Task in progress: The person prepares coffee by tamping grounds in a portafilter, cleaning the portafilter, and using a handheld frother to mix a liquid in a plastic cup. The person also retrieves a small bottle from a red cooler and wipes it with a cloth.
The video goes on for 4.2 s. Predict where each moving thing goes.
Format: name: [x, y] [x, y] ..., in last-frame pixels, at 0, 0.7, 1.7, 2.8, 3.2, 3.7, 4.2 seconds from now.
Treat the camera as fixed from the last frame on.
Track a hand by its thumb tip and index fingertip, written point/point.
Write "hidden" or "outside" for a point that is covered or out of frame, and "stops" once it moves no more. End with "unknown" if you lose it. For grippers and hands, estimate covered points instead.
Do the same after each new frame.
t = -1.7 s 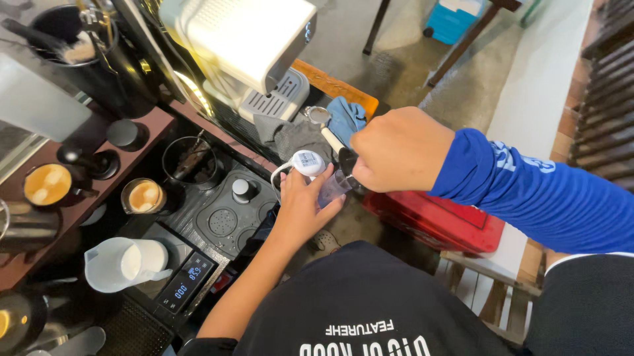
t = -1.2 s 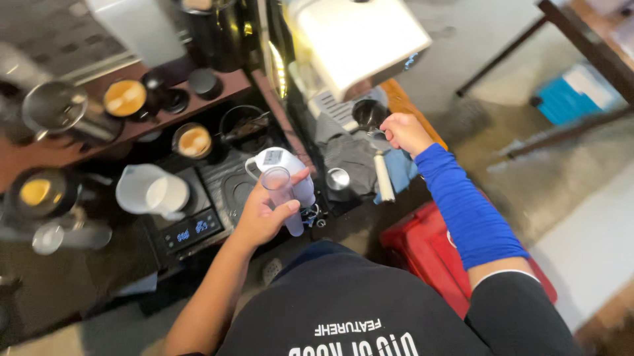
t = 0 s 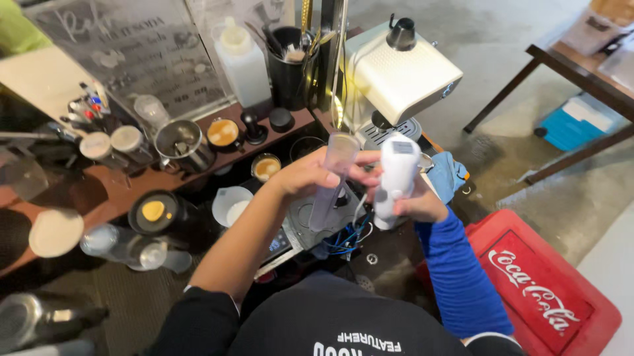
white handheld milk frother: [395, 181] [456, 256] [395, 243] [437, 215] [434, 217] [431, 223] [432, 223]
clear plastic tube: [331, 182] [301, 235] [335, 266] [363, 250] [361, 250] [359, 260] [355, 265]
left hand: [334, 183]/[370, 169] [311, 258]/[311, 228] [347, 280]/[338, 250] [380, 262]/[372, 233] [379, 262]/[373, 234] [368, 268]/[373, 248] [364, 271]/[376, 254]
right hand: [402, 207]/[376, 167] [448, 244]/[485, 231] [364, 225]/[378, 212] [421, 193]/[429, 190] [422, 193]/[429, 189] [416, 213]/[414, 202] [418, 224]/[413, 215]

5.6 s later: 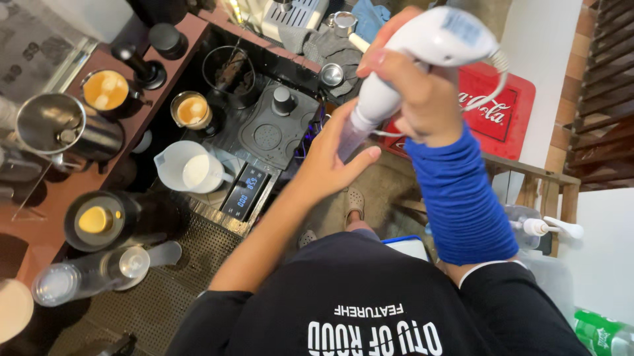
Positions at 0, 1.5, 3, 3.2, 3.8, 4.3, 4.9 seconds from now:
white handheld milk frother: [406, 64] [304, 40] outside outside outside outside outside
clear plastic tube: [351, 138] [293, 138] outside outside [309, 326] outside outside
left hand: [374, 156]/[360, 104] [314, 137]/[283, 119] outside outside [311, 318]/[304, 331] outside outside
right hand: [379, 56]/[382, 47] [289, 62]/[276, 57] outside outside outside outside outside

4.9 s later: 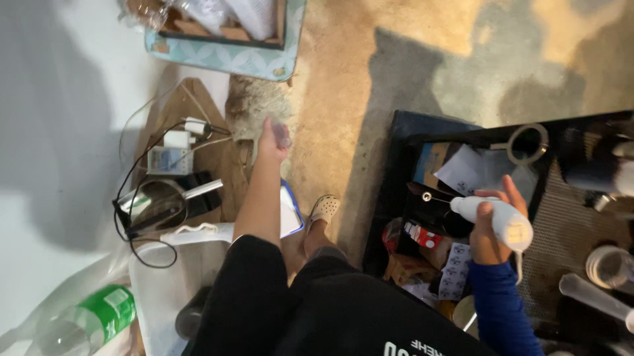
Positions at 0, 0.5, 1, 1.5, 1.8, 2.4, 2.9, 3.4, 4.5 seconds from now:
white handheld milk frother: [493, 219] [509, 263] [513, 299] outside outside outside outside outside outside
clear plastic tube: [282, 135] [325, 120] [354, 122] [401, 230] outside outside outside outside outside
left hand: [265, 113]/[278, 121] [326, 99]/[340, 109] [352, 103]/[359, 118] [414, 209]/[420, 218] outside outside outside outside outside
right hand: [480, 206]/[508, 181] [512, 254]/[548, 238] [540, 312]/[549, 288] outside outside outside outside outside outside

